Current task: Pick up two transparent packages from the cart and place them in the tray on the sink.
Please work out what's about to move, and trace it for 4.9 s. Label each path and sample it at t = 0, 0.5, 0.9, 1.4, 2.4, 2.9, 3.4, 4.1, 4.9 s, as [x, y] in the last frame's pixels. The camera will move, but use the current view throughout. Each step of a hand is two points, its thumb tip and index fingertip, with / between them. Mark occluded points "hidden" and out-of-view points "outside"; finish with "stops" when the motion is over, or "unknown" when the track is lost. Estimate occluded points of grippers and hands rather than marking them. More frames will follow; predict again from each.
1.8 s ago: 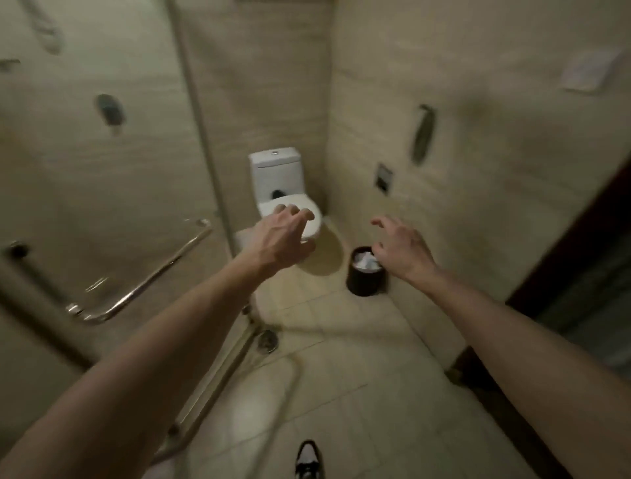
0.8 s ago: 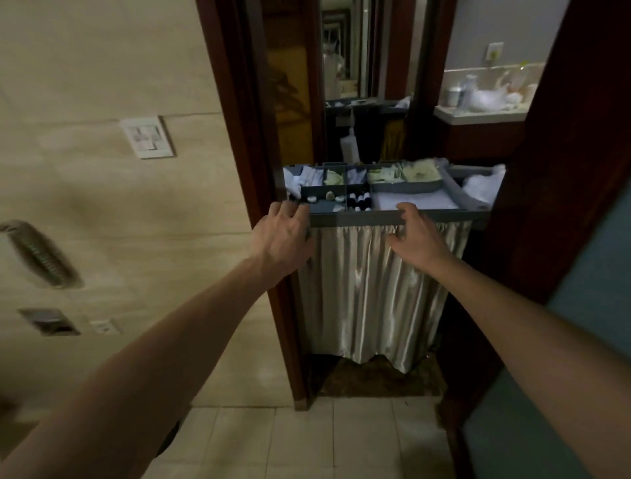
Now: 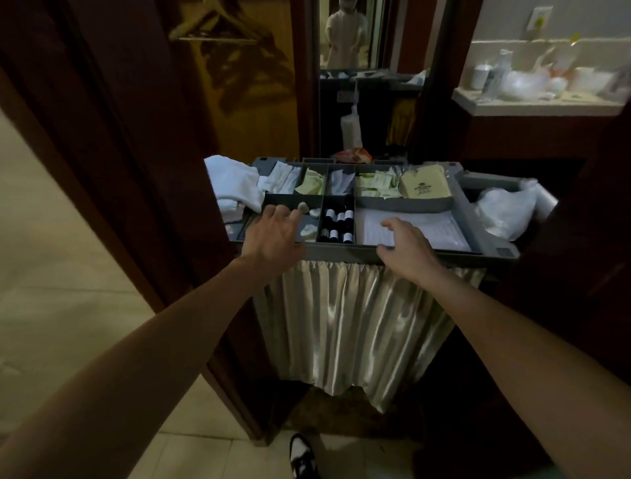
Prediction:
small clear packet with white contents: hidden hidden hidden hidden [356, 175] [381, 174] [373, 181] [357, 180] [450, 318]
small clear packet with white contents: hidden hidden hidden hidden hidden [334, 167] [335, 162] [336, 178] [421, 296]
left hand: [302, 241]/[298, 209] [317, 200]/[310, 188] [325, 191]/[320, 184] [325, 190]/[323, 184] [335, 177]/[330, 183] [342, 189]/[341, 177] [342, 180]/[340, 181] [327, 174]/[326, 176] [424, 295]/[424, 290]
right hand: [380, 245]/[384, 222] [366, 202]/[368, 194] [360, 191]/[355, 189] [352, 188]/[344, 189] [363, 179]/[362, 177] [382, 179]/[382, 178] [380, 179]/[381, 179] [363, 179]/[362, 182] [459, 322]/[462, 324]

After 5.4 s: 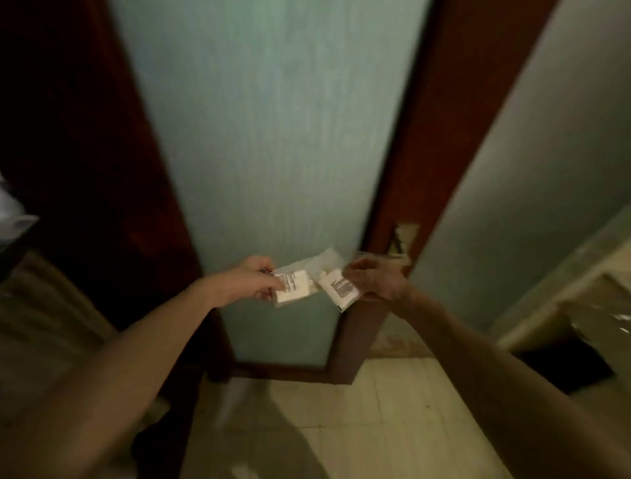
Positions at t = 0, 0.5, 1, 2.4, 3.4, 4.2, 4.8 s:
small clear packet with white contents: [333, 279] outside outside outside outside outside outside
small clear packet with white contents: [294, 283] [567, 358] outside outside outside outside outside
left hand: [280, 292]/[278, 282] [567, 363]/[564, 352] outside outside outside outside outside
right hand: [343, 277]/[345, 274] outside outside outside outside outside outside

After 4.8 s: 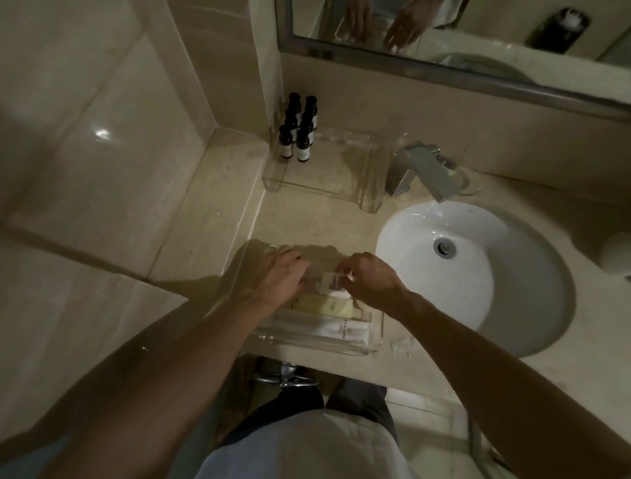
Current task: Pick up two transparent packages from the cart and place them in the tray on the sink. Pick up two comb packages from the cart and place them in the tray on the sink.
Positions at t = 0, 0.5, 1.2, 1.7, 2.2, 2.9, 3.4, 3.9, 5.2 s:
left hand: [304, 274]/[304, 269] [354, 225]/[350, 217] outside unknown
right hand: [342, 276]/[337, 272] [415, 263]/[400, 257] outside unknown

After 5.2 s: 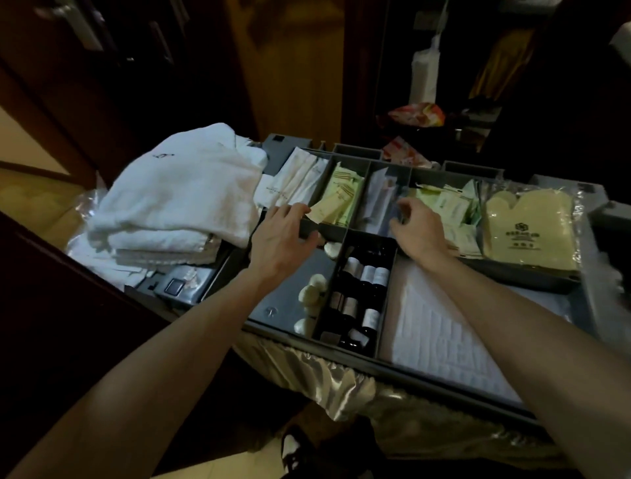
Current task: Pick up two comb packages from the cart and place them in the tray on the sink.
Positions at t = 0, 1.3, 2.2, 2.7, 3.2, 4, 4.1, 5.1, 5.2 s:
long frosted packet with dark toiletry item: hidden [394, 195] [412, 227] [419, 224] [421, 217] [381, 312] [386, 351] hidden hidden
long frosted packet with dark toiletry item: hidden hidden [382, 196] [384, 198] [378, 207] [335, 329] [334, 363] hidden hidden
left hand: [314, 232]/[305, 213] [339, 201]/[332, 195] [380, 214]/[364, 209] [373, 206]/[365, 211] [374, 206]/[370, 209] [339, 318]/[341, 319] [338, 349]/[344, 355] unknown
right hand: [392, 220]/[399, 204] [400, 198]/[403, 198] [410, 213]/[426, 232] [414, 218]/[427, 219] [416, 211]/[421, 211] [375, 305]/[376, 297] [382, 347]/[383, 341] unknown

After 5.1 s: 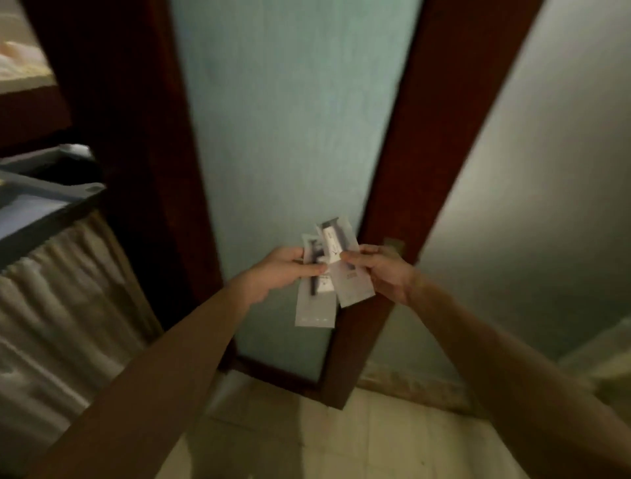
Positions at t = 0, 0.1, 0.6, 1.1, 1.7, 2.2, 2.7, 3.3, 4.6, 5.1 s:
long frosted packet with dark toiletry item: [345, 262] [401, 276] outside outside outside outside outside outside outside outside
long frosted packet with dark toiletry item: [315, 281] [375, 300] outside outside outside outside outside outside outside outside
left hand: [325, 273]/[325, 268] [380, 286]/[379, 280] outside outside outside outside outside outside outside outside
right hand: [341, 261]/[338, 259] [401, 279]/[394, 277] outside outside outside outside outside outside outside outside

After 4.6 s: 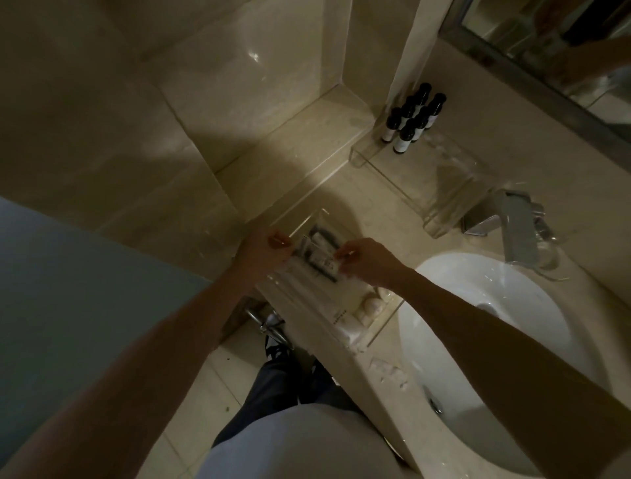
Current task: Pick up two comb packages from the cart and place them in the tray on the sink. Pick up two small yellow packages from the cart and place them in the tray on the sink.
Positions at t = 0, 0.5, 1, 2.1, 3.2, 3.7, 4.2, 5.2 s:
long frosted packet with dark toiletry item: [323, 267] [322, 270] [324, 264] [308, 279] hidden hidden hidden hidden
left hand: [293, 251]/[289, 246] [307, 271]/[305, 251] [300, 255]/[308, 246] [153, 327]/[147, 308] unknown
right hand: [341, 269]/[335, 256] [340, 263]/[340, 260] [334, 281]/[341, 271] [215, 281]/[213, 280] unknown

